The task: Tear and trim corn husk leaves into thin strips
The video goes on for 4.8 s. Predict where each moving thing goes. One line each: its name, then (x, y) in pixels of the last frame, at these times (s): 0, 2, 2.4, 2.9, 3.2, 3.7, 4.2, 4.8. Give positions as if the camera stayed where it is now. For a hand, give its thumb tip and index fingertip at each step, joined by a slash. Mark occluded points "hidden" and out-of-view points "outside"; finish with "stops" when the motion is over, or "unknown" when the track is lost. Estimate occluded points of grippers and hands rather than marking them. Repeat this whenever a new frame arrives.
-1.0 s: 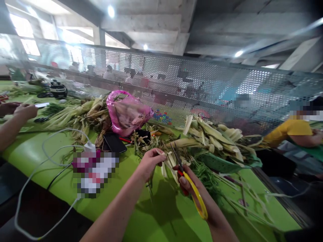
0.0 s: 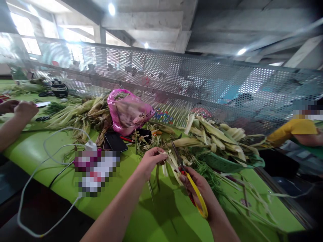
scissors with yellow and red handles: (187, 177) (183, 179) (184, 176) (179, 178) (177, 181) stops
small pale corn husk piece: (167, 159) (166, 155) (163, 153) (154, 148) stops
left hand: (168, 155)/(165, 155) (170, 154)/(159, 153) (165, 152)/(162, 148) (156, 145)/(150, 142) stops
right hand: (180, 174)/(178, 173) (174, 175)/(172, 173) (177, 172)/(175, 172) (171, 176)/(171, 175) (167, 179)/(168, 177) stops

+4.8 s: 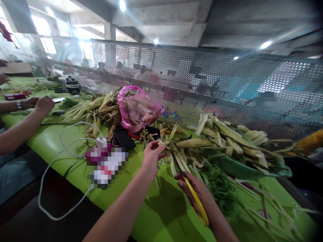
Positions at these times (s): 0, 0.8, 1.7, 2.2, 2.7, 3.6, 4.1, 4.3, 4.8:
scissors with yellow and red handles: (186, 181) (187, 182) (176, 182) (181, 187) stops
small pale corn husk piece: (164, 147) (163, 146) (163, 145) (176, 155) (184, 162) (185, 161) (184, 160) (183, 161) (188, 164)
left hand: (166, 144)/(159, 143) (165, 145)/(158, 143) (168, 146)/(163, 143) (179, 158)/(176, 151) (184, 157)/(179, 159) (187, 163)/(182, 161) (185, 163)/(181, 162) (183, 164)/(180, 163) (189, 167)/(184, 165)
right hand: (177, 180)/(176, 179) (178, 179)/(177, 180) (185, 179)/(178, 169) (179, 161)/(179, 160) (187, 161)/(185, 161) (188, 161)/(187, 163) (186, 162)/(187, 164) (185, 162)/(187, 164) (192, 160)/(192, 162)

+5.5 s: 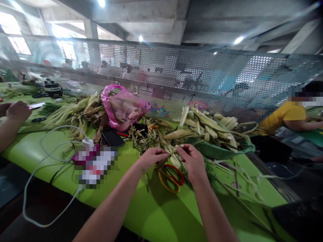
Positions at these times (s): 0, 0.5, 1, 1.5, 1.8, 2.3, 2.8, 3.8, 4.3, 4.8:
small pale corn husk piece: (173, 154) (170, 155) (161, 146) (161, 147) (158, 145) (156, 142) (158, 147) (162, 149) (161, 146) (157, 145)
left hand: (170, 155)/(168, 158) (171, 155)/(168, 155) (161, 144)/(157, 144) (161, 144)/(157, 145) (159, 143)/(155, 144) (157, 142)/(153, 143) (159, 143)/(154, 144) (163, 151)/(162, 147) (165, 152)/(161, 148) (161, 148)/(157, 145)
right hand: (177, 146)/(180, 149) (171, 149)/(173, 150) (163, 157)/(163, 158) (167, 152)/(167, 149) (162, 156)/(164, 156) (160, 155)/(160, 156) (163, 153)/(166, 151) (165, 152)/(166, 153) (165, 152)/(168, 154) (161, 155)/(167, 151)

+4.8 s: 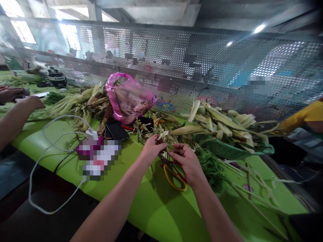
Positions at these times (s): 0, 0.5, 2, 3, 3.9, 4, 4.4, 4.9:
small pale corn husk piece: (165, 141) (166, 140) (178, 147) (175, 143) (174, 146) (174, 146) (172, 147) (176, 147)
left hand: (169, 144)/(165, 141) (168, 144)/(167, 140) (174, 153)/(175, 155) (175, 144)/(170, 144) (174, 143)/(171, 146) (174, 142)/(169, 144) (174, 142)/(169, 145) (177, 147)/(174, 146)
right hand: (170, 152)/(175, 147) (172, 151)/(176, 145) (183, 145)/(182, 150) (184, 144)/(181, 144) (175, 148)/(176, 146) (175, 148)/(176, 146) (172, 149)/(174, 149) (182, 146)/(181, 144)

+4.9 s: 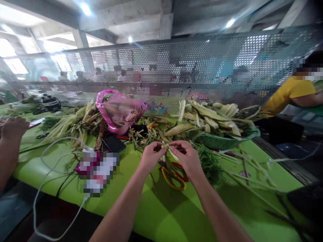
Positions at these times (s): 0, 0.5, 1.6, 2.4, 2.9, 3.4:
small pale corn husk piece: (167, 149) (166, 149) (167, 150) (163, 152) (161, 148) (158, 146)
left hand: (168, 149)/(165, 148) (169, 150)/(165, 151) (169, 154)/(167, 155) (162, 148)/(160, 152) (157, 144)/(157, 147) (158, 145)/(161, 145)
right hand: (171, 146)/(171, 145) (170, 148)/(170, 149) (169, 148)/(171, 151) (162, 158)/(162, 156) (163, 153)/(165, 148) (104, 178)/(100, 178)

